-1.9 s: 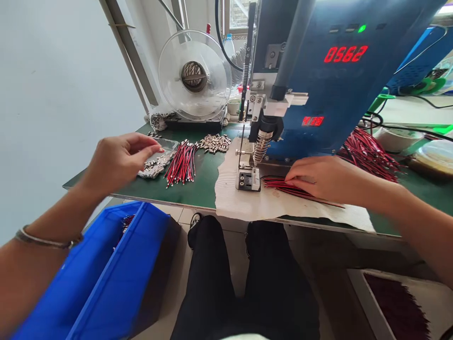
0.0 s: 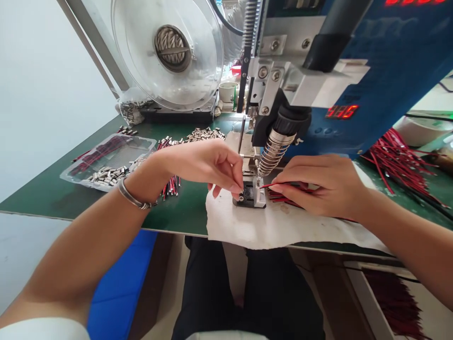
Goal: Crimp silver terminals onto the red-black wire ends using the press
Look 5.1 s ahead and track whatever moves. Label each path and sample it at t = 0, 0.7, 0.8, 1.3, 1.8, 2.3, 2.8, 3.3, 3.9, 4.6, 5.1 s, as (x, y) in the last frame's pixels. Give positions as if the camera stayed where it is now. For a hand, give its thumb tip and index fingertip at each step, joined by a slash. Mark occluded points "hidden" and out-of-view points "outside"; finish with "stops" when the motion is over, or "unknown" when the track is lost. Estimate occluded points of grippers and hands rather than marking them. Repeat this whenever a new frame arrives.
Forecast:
small silver terminal: (241, 195) (254, 181) stops
left hand: (242, 196)/(243, 195) (253, 186)/(252, 183) (254, 185)/(253, 184) (259, 184)/(253, 186) (252, 185)/(250, 187) (248, 185)/(252, 188) (246, 185)/(250, 188) (248, 186)/(251, 189) stops
right hand: (273, 183)/(273, 188) (280, 178)/(276, 187) (281, 179)/(276, 188) (277, 183)/(275, 191) (274, 184)/(278, 193) (271, 183)/(278, 194) (269, 182)/(278, 193) (270, 182)/(281, 195) stops

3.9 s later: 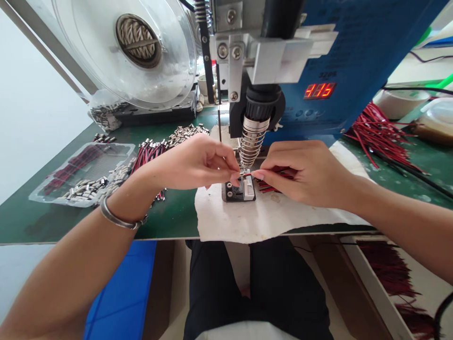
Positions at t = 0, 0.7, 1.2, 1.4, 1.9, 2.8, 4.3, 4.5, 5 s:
left hand: (235, 181)/(238, 183) (236, 183)/(239, 183) (237, 182)/(239, 183) (236, 181)/(239, 183) (235, 180)/(239, 182) (236, 180)/(240, 182) (234, 180)/(241, 183) (234, 179)/(240, 182) (238, 184)/(230, 191)
right hand: (255, 173)/(268, 186) (255, 173)/(269, 187) (255, 172)/(269, 187) (255, 172)/(269, 188) (255, 171)/(267, 188) (254, 171)/(267, 187) (254, 171)/(267, 188) (255, 171)/(269, 187) (255, 176)/(257, 185)

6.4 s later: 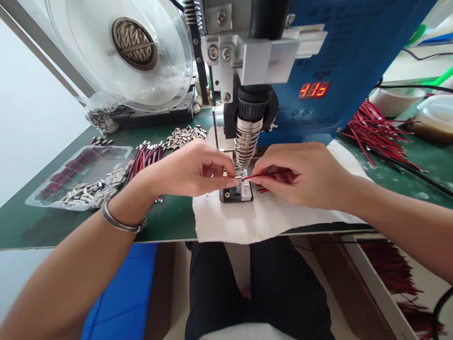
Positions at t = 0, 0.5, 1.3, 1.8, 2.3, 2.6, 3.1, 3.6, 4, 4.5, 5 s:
red-black wire pair: (274, 171) (275, 173) (274, 174) (275, 174) (276, 176) (275, 178) (277, 176) (282, 183) (286, 186) (278, 175) (273, 174)
left hand: (235, 183)/(230, 188) (232, 178)/(218, 191) (231, 177)/(191, 170) (232, 177)/(195, 171) (233, 176)/(196, 172) (233, 178)/(197, 172) (234, 177)/(197, 174) (237, 191)/(195, 177) (239, 192)/(197, 177) (234, 181)/(212, 179) (233, 180)/(230, 187)
right hand: (254, 177)/(255, 182) (255, 176)/(256, 184) (256, 176)/(250, 186) (258, 176)/(252, 190) (257, 176)/(247, 189) (257, 176)/(246, 194) (256, 176)/(247, 192) (260, 181)/(252, 196) (264, 181)/(256, 199) (257, 172)/(248, 184) (254, 177)/(247, 188)

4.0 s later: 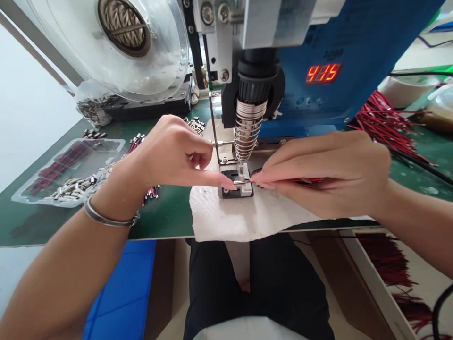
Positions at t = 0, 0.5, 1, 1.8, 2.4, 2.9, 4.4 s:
small silver terminal: (239, 182) (237, 169) (237, 172) stops
red-black wire pair: (290, 180) (281, 169) (275, 168) stops
left hand: (238, 187)/(193, 171) (233, 176)/(210, 174) (232, 174)/(229, 182) (234, 173)/(230, 182) (232, 173)/(231, 181) (233, 174)/(231, 182) (223, 153)/(192, 161)
right hand: (265, 175)/(257, 195) (258, 166)/(248, 179) (255, 171)/(247, 183) (255, 170)/(251, 184) (254, 169)/(246, 184) (256, 169)/(251, 179) (256, 167)/(250, 177)

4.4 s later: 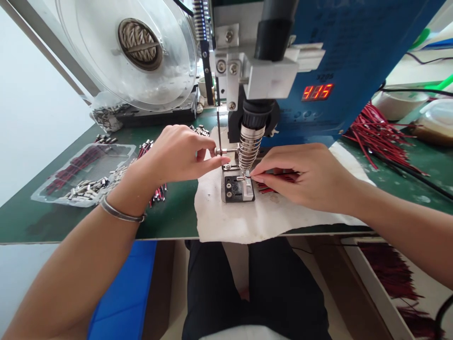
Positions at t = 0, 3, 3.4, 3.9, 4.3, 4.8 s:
small silver terminal: (241, 178) (243, 205) (243, 202) (145, 140) hidden hidden
red-black wire pair: (277, 173) (293, 203) (283, 240) (145, 170) hidden hidden
left hand: (227, 159)/(198, 166) (212, 279)/(221, 257) (279, 236)/(284, 244) (149, 162)/(141, 173) (111, 167)/(101, 171) (124, 168)/(112, 176)
right hand: (257, 173)/(252, 183) (271, 201)/(268, 211) (267, 232)/(269, 228) (273, 188)/(277, 197) (285, 178)/(292, 183) (271, 187)/(273, 197)

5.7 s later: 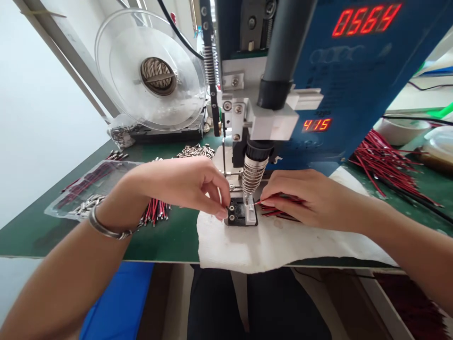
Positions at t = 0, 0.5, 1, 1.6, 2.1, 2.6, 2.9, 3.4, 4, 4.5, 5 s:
small silver terminal: (226, 216) (237, 205) (237, 195) (242, 197) stops
left hand: (227, 216)/(225, 219) (235, 209)/(241, 215) (237, 203)/(225, 215) (242, 198)/(219, 208) (243, 202)/(223, 214) (243, 201)/(219, 214) (243, 201)/(219, 214) (244, 203)/(219, 216) (243, 203)/(219, 214) (243, 202)/(219, 213) (243, 202)/(222, 211)

